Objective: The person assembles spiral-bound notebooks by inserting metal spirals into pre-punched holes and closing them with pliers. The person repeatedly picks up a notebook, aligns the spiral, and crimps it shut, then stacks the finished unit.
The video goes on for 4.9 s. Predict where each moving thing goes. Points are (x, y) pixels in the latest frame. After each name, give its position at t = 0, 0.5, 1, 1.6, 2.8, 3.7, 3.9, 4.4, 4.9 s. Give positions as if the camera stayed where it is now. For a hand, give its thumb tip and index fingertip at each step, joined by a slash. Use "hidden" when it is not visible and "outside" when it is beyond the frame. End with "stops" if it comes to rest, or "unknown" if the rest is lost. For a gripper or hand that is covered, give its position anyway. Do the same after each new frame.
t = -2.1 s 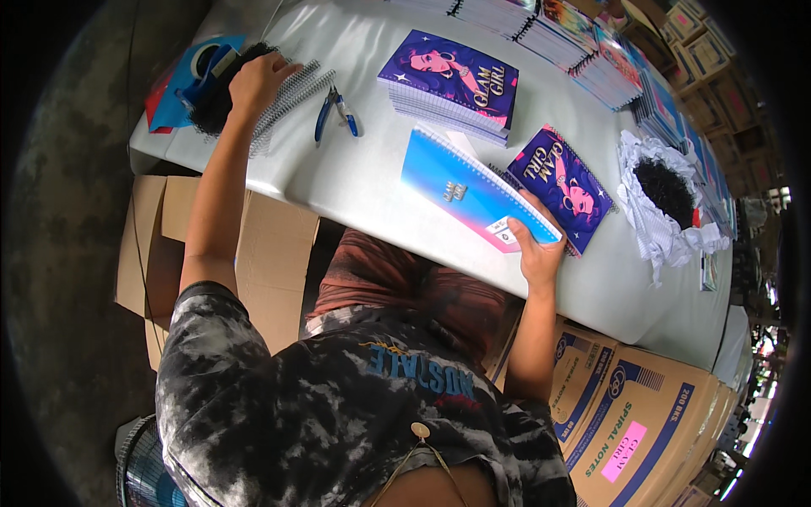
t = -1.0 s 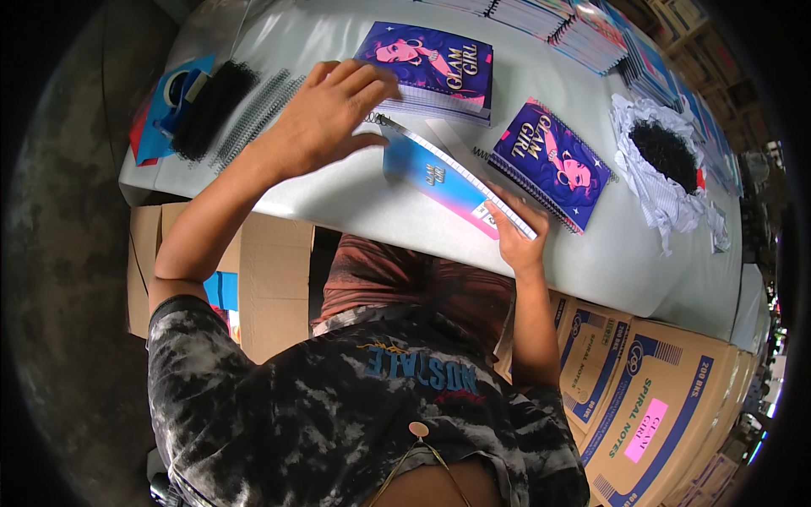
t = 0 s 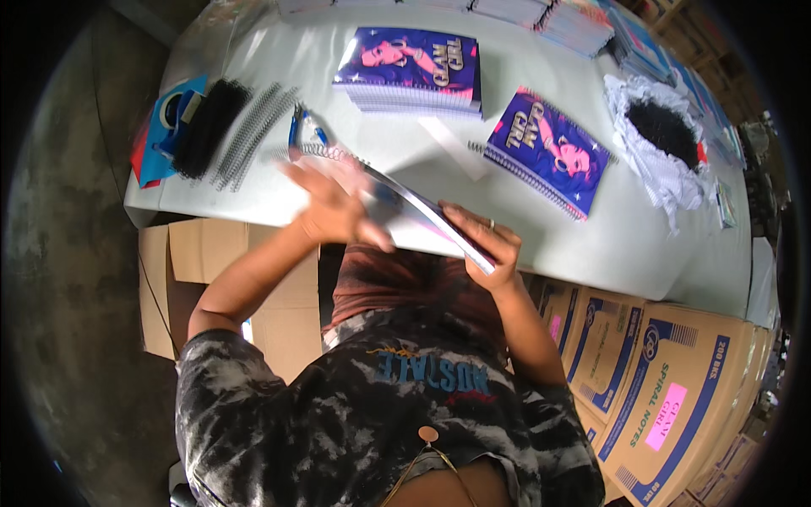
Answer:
Glam Girl notebook with purple front and blue back: (421, 215) (420, 229) (441, 210) (428, 202) (426, 199) (409, 216) (410, 222) (413, 229) (414, 231)
black metal spiral coil: (335, 153) (317, 194) (344, 128) (312, 123) (375, 139) (352, 147) (347, 155) (349, 165) (342, 163)
blue-handled pliers: (305, 125) (305, 125) (305, 125) (305, 125) (305, 125) (310, 130) (305, 126) (335, 125) (375, 188)
left hand: (372, 214)/(315, 148) (401, 266)/(401, 188) (418, 223)/(371, 130) (425, 136)/(395, 117) (396, 150)/(406, 132) (325, 112)/(304, 119) (301, 121)/(278, 117) (336, 129)/(330, 118) (373, 194)/(360, 187)
right hand: (451, 229)/(448, 207) (438, 242)/(434, 224) (459, 217)/(455, 197) (458, 210)/(456, 185) (472, 188)/(468, 174) (451, 195)/(449, 193) (452, 197)/(450, 197) (453, 205)/(451, 206) (453, 204)/(450, 204)

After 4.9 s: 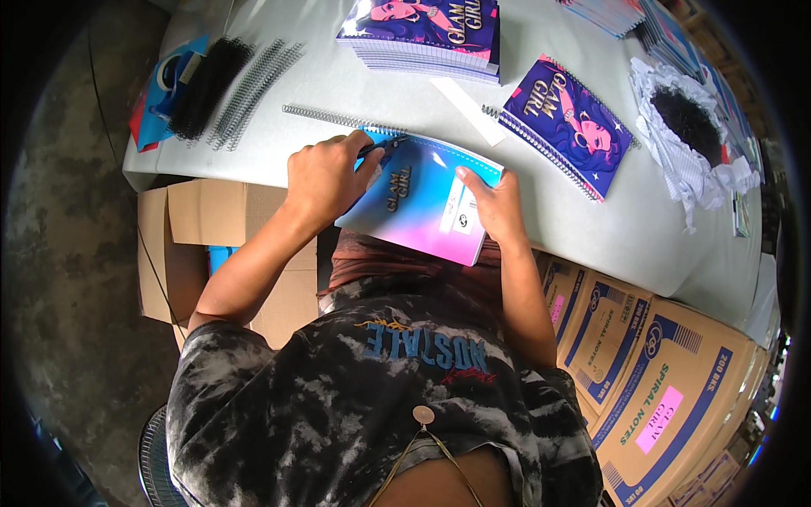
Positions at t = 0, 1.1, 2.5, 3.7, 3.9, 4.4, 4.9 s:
Glam Girl notebook with purple front and blue back: (418, 196) (412, 202) (438, 135) (444, 156) (454, 162) (418, 164) (406, 159)
black metal spiral coil: (345, 122) (366, 106) (374, 68) (381, 100) (285, 95) (350, 98) (361, 110)
blue-handled pliers: (378, 148) (402, 147) (383, 127) hidden hidden (330, 114) (330, 114)
left hand: (376, 154)/(363, 147) (395, 159)/(382, 146) (376, 126)/(359, 153) (406, 120)/(412, 101) (410, 113)/(420, 84) (396, 202)/(368, 132) (417, 246)/(408, 159)
right hand: (462, 171)/(459, 170) (454, 204)/(448, 172) (481, 144)/(475, 113) (488, 165)/(486, 140) (484, 172)/(483, 145) (453, 182)/(454, 152) (460, 186)/(451, 159)

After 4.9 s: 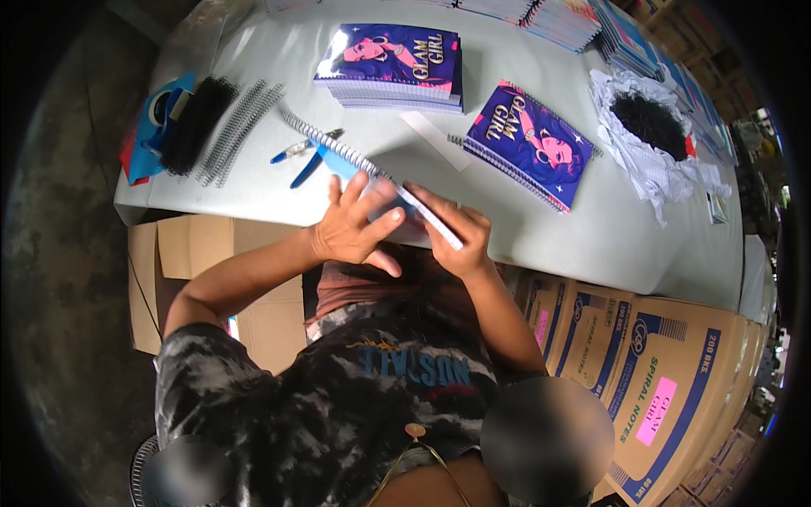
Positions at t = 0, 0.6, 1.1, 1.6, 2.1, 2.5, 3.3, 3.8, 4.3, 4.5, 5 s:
Glam Girl notebook with purple front and blue back: (378, 189) (390, 187) (362, 178) (415, 197) (450, 208) (570, 96) (529, 136) stops
Glam Girl notebook with purple front and blue back: (390, 56) (390, 56) (390, 56) (390, 56) (390, 56) (390, 56) (393, 76) (425, 166) (431, 171) (434, 165) (429, 163)
black metal spiral coil: (336, 146) (353, 148) (363, 150) (412, 185) (484, 169) (548, 143) (510, 169) (510, 169) hidden hidden hidden
black metal spiral coil: hidden hidden hidden hidden hidden hidden hidden (234, 128) (228, 131) (296, 159) (291, 153)
left hand: (395, 270)/(380, 188) (419, 265)/(428, 186) (421, 310)/(437, 222) (406, 203)/(419, 151) (454, 155)/(467, 143) (501, 86)/(480, 71) (388, 107)/(403, 91) (261, 120)/(246, 113) (254, 91)/(257, 87) (333, 121)/(338, 135) (342, 99)/(340, 139)
right hand: (429, 210)/(418, 186) (421, 206)/(417, 173) (405, 204)/(412, 168) (417, 230)/(430, 131) (462, 175)/(482, 165) (601, 170)/(619, 170) (526, 200)/(583, 175) (474, 180)/(480, 166) (476, 183)/(481, 158) (476, 180)/(482, 156) (471, 181)/(475, 158)

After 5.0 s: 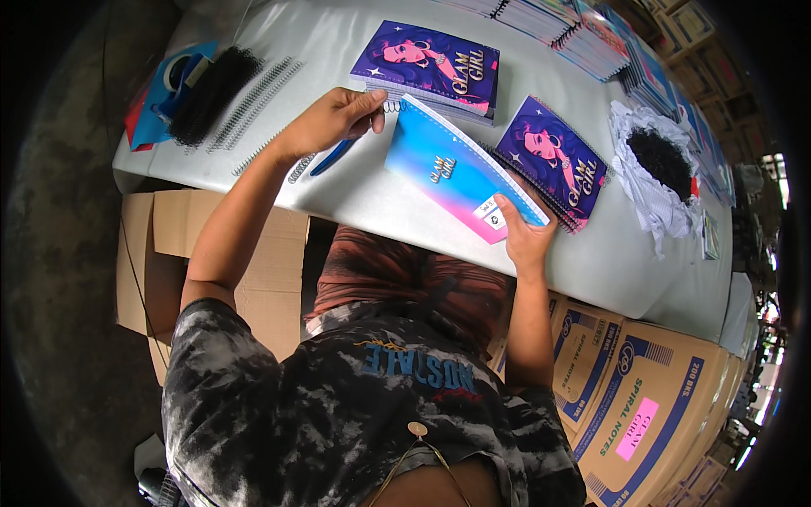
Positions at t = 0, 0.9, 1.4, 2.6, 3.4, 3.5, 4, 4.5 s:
Glam Girl notebook with purple front and blue back: (459, 171) (418, 170) (423, 165) (418, 213) (432, 210) (430, 214) (443, 197) (431, 204)
black metal spiral coil: (323, 139) (295, 123) (284, 129) (333, 124) (340, 81) (351, 132) (365, 136) (356, 115)
left hand: (388, 93)/(376, 134) (347, 121)/(364, 81) (353, 106)/(366, 94) (383, 189)/(327, 85) (411, 200)/(352, 99) (411, 178)/(331, 71) (399, 178)/(430, 121) (415, 236)/(406, 132)
right hand: (499, 196)/(506, 174) (458, 194)/(458, 172) (461, 190)/(464, 163) (444, 227)/(439, 205) (452, 222)/(453, 199) (449, 221)/(450, 200) (466, 208)/(468, 188) (453, 217)/(451, 193)

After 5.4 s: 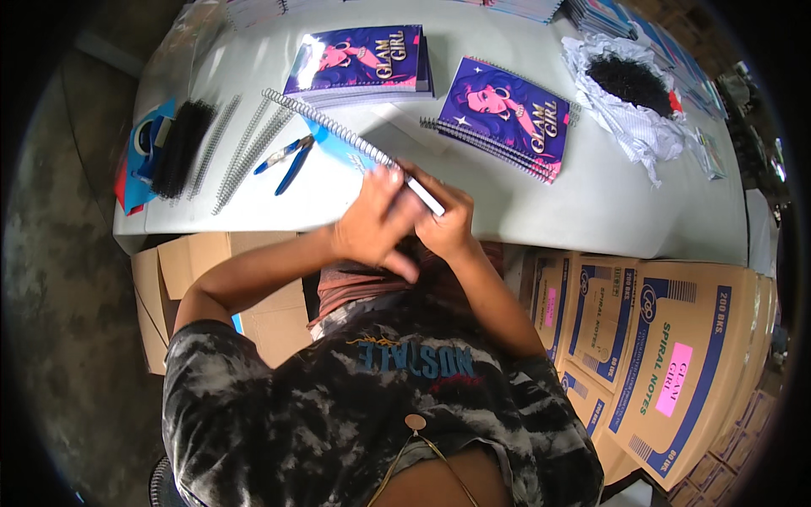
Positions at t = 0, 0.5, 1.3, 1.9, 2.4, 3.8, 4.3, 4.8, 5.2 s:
Glam Girl notebook with purple front and blue back: (361, 158) (339, 144) (461, 179) (513, 103) (516, 114) stops
Glam Girl notebook with purple front and blue back: (355, 60) (355, 60) (355, 60) (355, 60) (355, 60) (414, 157) (411, 153) (408, 158) (390, 185)
black metal spiral coil: (332, 125) (339, 127) (486, 134) (525, 73) (532, 83) stops
black metal spiral coil: hidden hidden hidden hidden hidden (228, 138) (272, 151) (260, 137) (280, 122)
left hand: (409, 284)/(415, 196) (448, 241)/(437, 130) (460, 123)/(470, 115) (470, 86)/(460, 74) (478, 99)/(469, 86) (252, 113)/(249, 113) (301, 118)/(308, 138) (311, 130)/(314, 115) (335, 162)/(274, 99)
right hand: (403, 198)/(403, 165) (400, 203)/(399, 171) (478, 145)/(491, 132) (555, 151)/(565, 143) (559, 151)/(577, 154) (445, 163)/(449, 138) (445, 160)/(446, 139) (440, 171)/(438, 148) (426, 195)/(415, 171)

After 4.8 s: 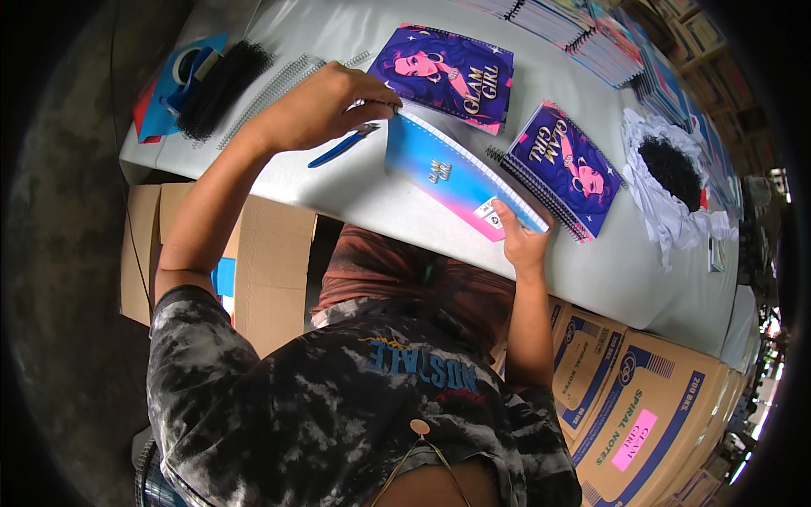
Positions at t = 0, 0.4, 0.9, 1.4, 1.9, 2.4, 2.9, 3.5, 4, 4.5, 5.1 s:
Glam Girl notebook with purple front and blue back: (456, 176) (432, 198) (429, 208) (421, 216) (422, 207) (414, 183) (422, 199) (415, 209) (405, 162) (433, 209) (450, 214)
black metal spiral coil: (323, 112) (355, 104) (351, 121) (356, 127) (370, 139) (368, 124) (394, 143) (387, 152) (419, 143) (471, 203) (511, 180)
left hand: (382, 123)/(388, 107) (396, 163)/(359, 78) (393, 259)/(402, 186) (416, 241)/(394, 134) (413, 202)/(385, 78) (419, 284)/(435, 203) (461, 164)/(415, 53) (428, 223)/(416, 109) (431, 302)/(475, 227) (454, 220)/(476, 165) (483, 182)/(483, 150)
right hand: (495, 205)/(499, 182) (476, 223)/(475, 199) (466, 229)/(472, 205) (453, 231)/(453, 208) (448, 226)/(448, 205) (456, 220)/(456, 199) (451, 214)/(454, 188) (439, 220)/(441, 194) (443, 217)/(457, 180) (460, 249)/(503, 161) (495, 183)/(516, 181)

